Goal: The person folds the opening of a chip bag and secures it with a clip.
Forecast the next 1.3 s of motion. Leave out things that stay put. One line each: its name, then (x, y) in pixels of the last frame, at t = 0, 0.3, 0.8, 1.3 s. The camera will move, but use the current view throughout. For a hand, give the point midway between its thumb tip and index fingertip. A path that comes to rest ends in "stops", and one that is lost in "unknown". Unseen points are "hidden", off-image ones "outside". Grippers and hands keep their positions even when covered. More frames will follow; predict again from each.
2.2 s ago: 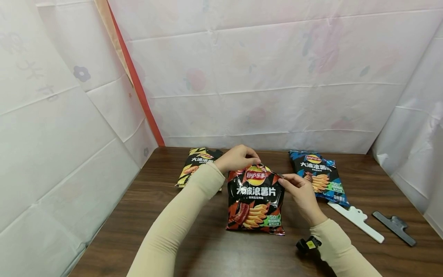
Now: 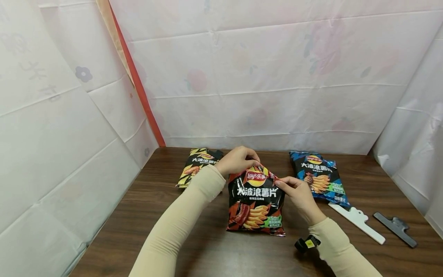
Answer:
right hand: (270, 183) (270, 182) (271, 181) (280, 181)

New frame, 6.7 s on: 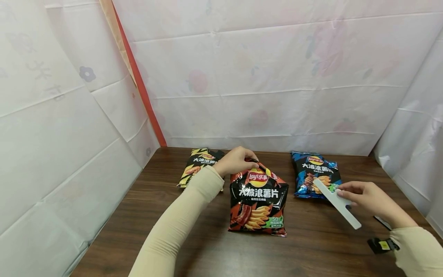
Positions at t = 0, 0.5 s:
white bag clip: (338, 202) (325, 190)
right hand: (333, 191) (320, 180)

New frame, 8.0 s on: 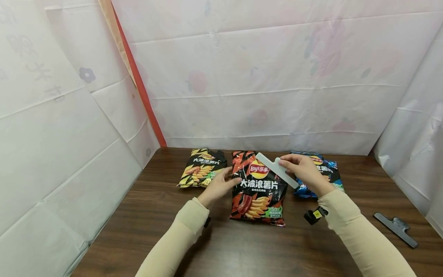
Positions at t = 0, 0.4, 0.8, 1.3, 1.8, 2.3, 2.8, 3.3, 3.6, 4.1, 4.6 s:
red and black chip bag: hidden (258, 188) (259, 187) (258, 187) (258, 186) (258, 186) (258, 186) (258, 185) (258, 182) (258, 179) (257, 175)
white bag clip: hidden (277, 167) (277, 167) (276, 167) (276, 166) (275, 166) (275, 166) (274, 166) (273, 165) (272, 162) (271, 158)

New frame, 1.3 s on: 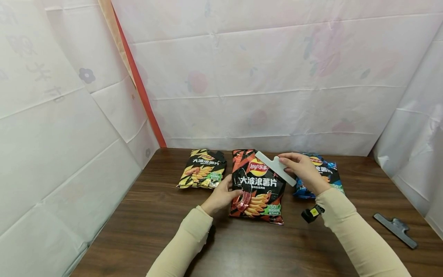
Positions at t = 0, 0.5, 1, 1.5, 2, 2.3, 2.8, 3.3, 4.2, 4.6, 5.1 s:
red and black chip bag: (258, 188) (258, 187) (258, 187) (258, 186) (258, 185) (258, 183) (258, 180) (257, 175) stops
white bag clip: (276, 167) (276, 166) (276, 166) (275, 166) (274, 167) (274, 166) (272, 163) (271, 159) stops
left hand: (237, 185) (237, 181) (237, 179) (237, 179) (235, 177) (237, 175) (236, 174) (235, 173) stops
right hand: (274, 157) (290, 162) (288, 178) (275, 189) (269, 188) (268, 186) (268, 181) (269, 175) (270, 173) stops

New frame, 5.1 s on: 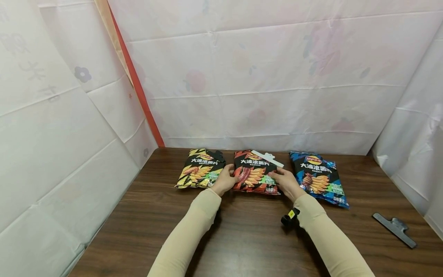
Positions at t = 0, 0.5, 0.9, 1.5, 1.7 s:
left hand: (231, 171) (232, 171) (233, 170) (237, 165) (241, 164)
right hand: (268, 171) (268, 169) (268, 168) (280, 162) (286, 160)

